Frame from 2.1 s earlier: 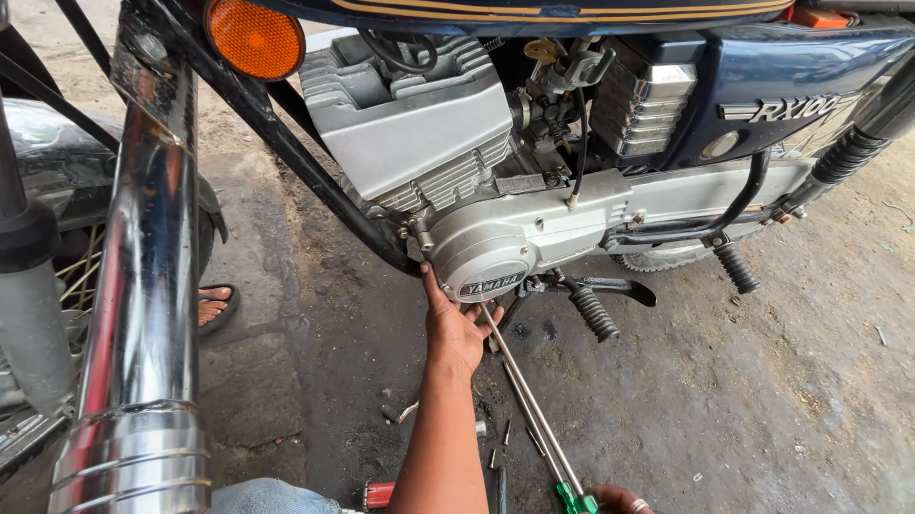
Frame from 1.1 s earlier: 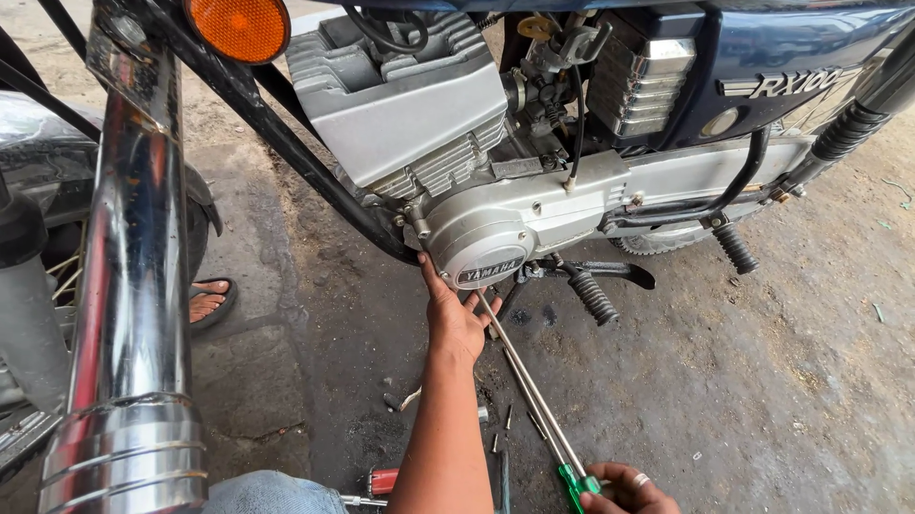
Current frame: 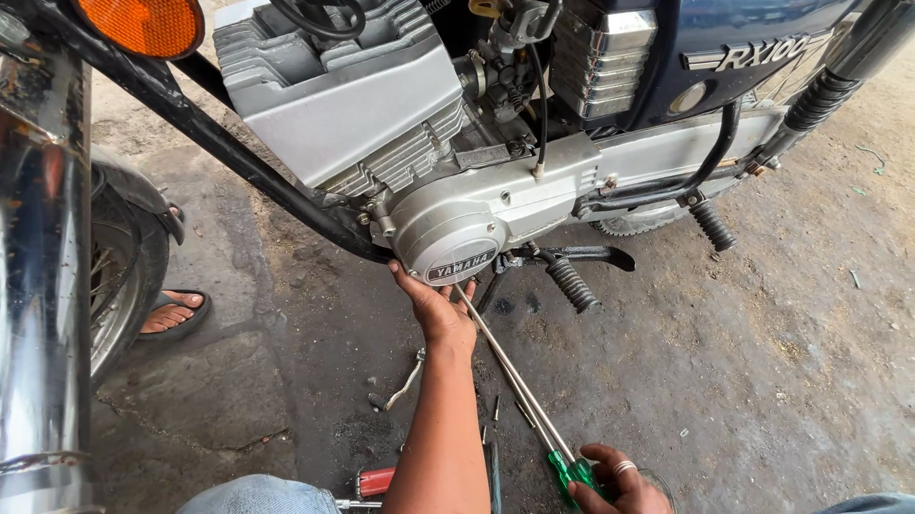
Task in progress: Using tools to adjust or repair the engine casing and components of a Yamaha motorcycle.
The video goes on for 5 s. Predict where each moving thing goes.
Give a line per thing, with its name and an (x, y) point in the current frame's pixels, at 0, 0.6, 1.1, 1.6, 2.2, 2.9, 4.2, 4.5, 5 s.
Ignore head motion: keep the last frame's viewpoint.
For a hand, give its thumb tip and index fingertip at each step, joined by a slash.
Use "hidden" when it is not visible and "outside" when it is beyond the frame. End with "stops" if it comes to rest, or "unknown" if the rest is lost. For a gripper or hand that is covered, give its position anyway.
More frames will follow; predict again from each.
long green-handled screwdriver: (523, 403) (521, 396) (519, 411) (477, 423) stops
silver Yamaha engine side cover: (486, 213) (484, 210) (487, 212) (507, 210) (504, 209) (501, 209) (488, 213) (488, 211) (493, 219)
left hand: (391, 271)/(413, 270) (390, 263)/(409, 262) (397, 264)/(416, 270) (433, 226)/(424, 241) (436, 178)/(411, 223) (437, 208)/(393, 249) (475, 245)/(396, 210) (472, 244)/(392, 212) (461, 250)/(385, 214)
right hand: (576, 481)/(584, 453) (567, 472)/(571, 452) (569, 491)/(581, 480) unknown

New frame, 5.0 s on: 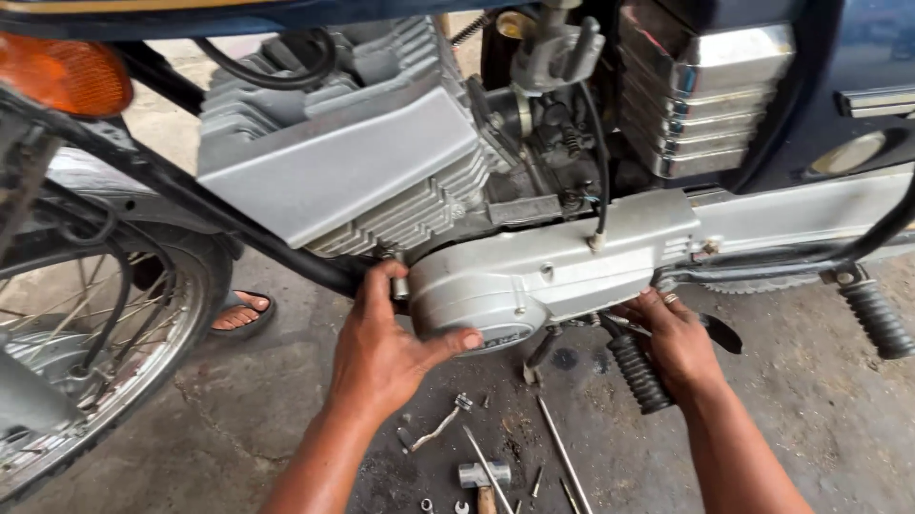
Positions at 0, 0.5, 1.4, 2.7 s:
left hand: (474, 335)/(395, 267) (469, 333)/(383, 253) (400, 266)/(403, 303) (435, 282)/(378, 260)

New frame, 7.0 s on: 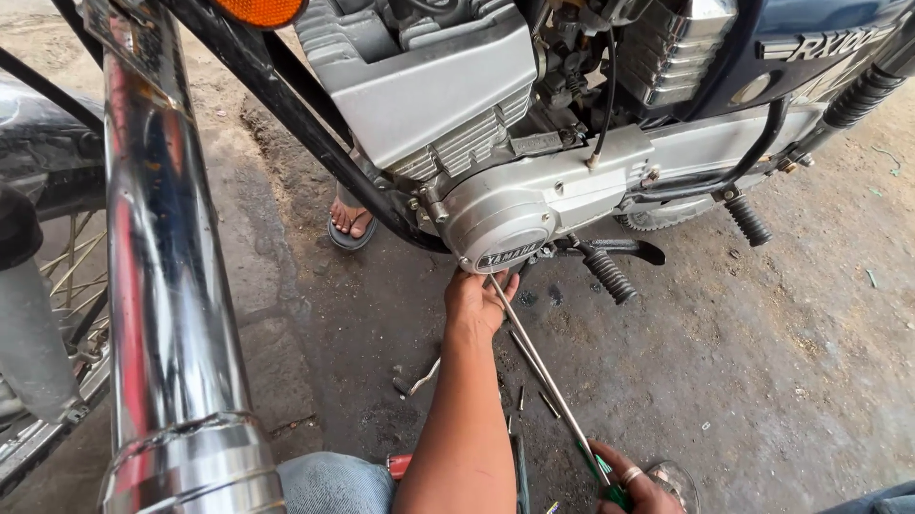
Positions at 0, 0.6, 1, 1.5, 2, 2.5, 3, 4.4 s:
long green-handled screwdriver: hidden (544, 386) (545, 382) (545, 385) (543, 386) (545, 386) (543, 406) (533, 405)

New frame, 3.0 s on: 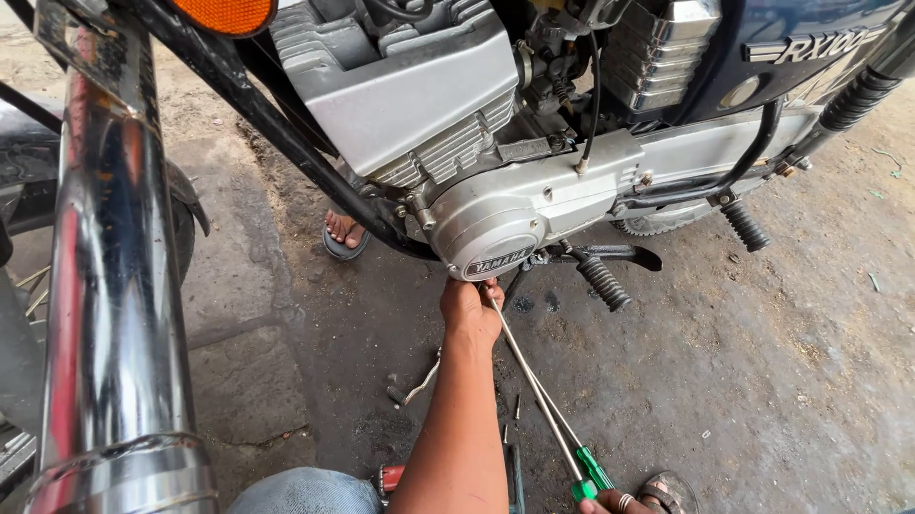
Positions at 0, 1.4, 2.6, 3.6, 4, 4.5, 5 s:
silver Yamaha engine side cover: (526, 207) (519, 204) (518, 200) (522, 200) (523, 199) (531, 194) (540, 192)
left hand: (465, 261)/(470, 258) (463, 258)/(471, 258) (465, 258)/(471, 257) (464, 256)/(471, 256) (468, 256)/(475, 258) (465, 253)/(472, 250) (458, 230)/(464, 226)
right hand: (596, 480)/(598, 478) (568, 489)/(570, 474) (578, 494)/(588, 465) (583, 487)/(581, 478) (585, 483)/(589, 466) (584, 485)/(588, 473) (461, 231)/(430, 219)

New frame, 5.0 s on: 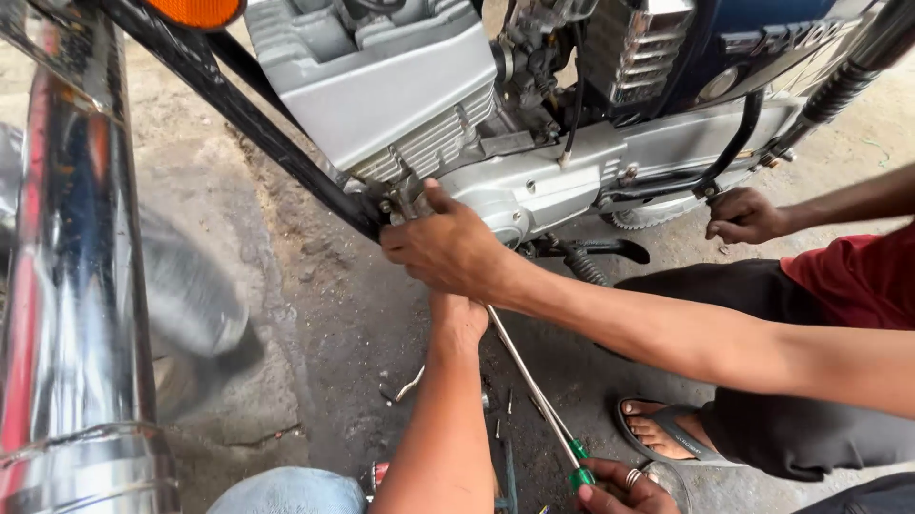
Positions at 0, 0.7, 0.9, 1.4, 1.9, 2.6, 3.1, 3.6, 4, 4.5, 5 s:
long green-handled screwdriver: (540, 400) (522, 402) (522, 400) (507, 405) (512, 415) (519, 420) (518, 410) (510, 417) (511, 415) (510, 418) (517, 421)
silver Yamaha engine side cover: (516, 196) (498, 192) (496, 196) (497, 197) (495, 203) (491, 204) (492, 203) (487, 209) (487, 209) (492, 211) (493, 215)
left hand: (436, 235)/(443, 230) (408, 203)/(385, 220) (402, 210)/(384, 224) (407, 232)/(413, 227) (402, 221)/(387, 227) (397, 220)/(379, 229) (392, 223)/(384, 227) (402, 239)/(403, 237) (400, 245)/(398, 244) (403, 242)/(400, 234) (402, 249)/(397, 244)
right hand: (440, 236)/(408, 225) (455, 273)/(427, 239) (427, 263)/(406, 231) (422, 258)/(401, 225) (437, 282)/(427, 258) (442, 290)/(436, 271) (419, 260)/(399, 231) (413, 272)/(398, 246) (415, 279)/(395, 243) (419, 271)/(395, 240) (415, 287)/(396, 255)

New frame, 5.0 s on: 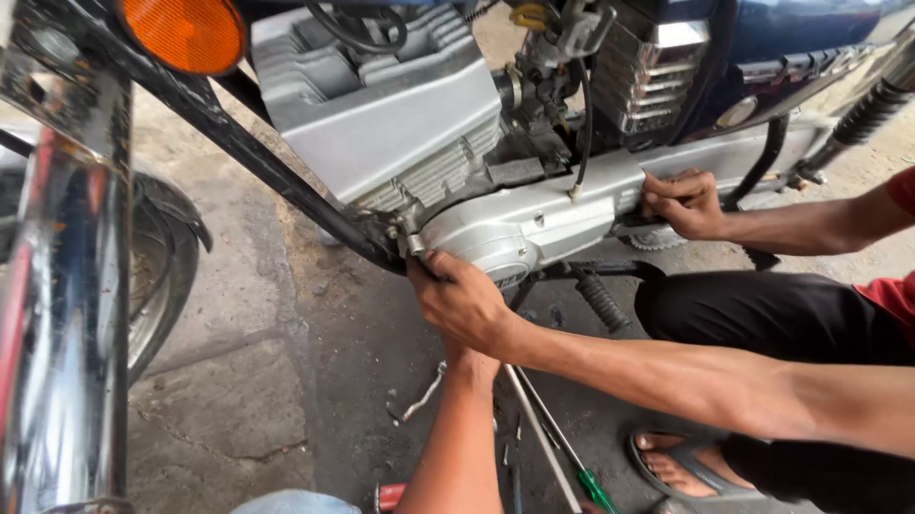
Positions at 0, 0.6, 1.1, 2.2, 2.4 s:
left hand: (433, 260)/(427, 253) (444, 262)/(437, 253) (443, 272)/(443, 258) (453, 256)/(428, 250) (456, 258)/(427, 253)
right hand: (444, 298)/(426, 264) (453, 284)/(428, 254) (459, 292)/(434, 258) (460, 282)/(426, 253) (459, 271)/(413, 252)

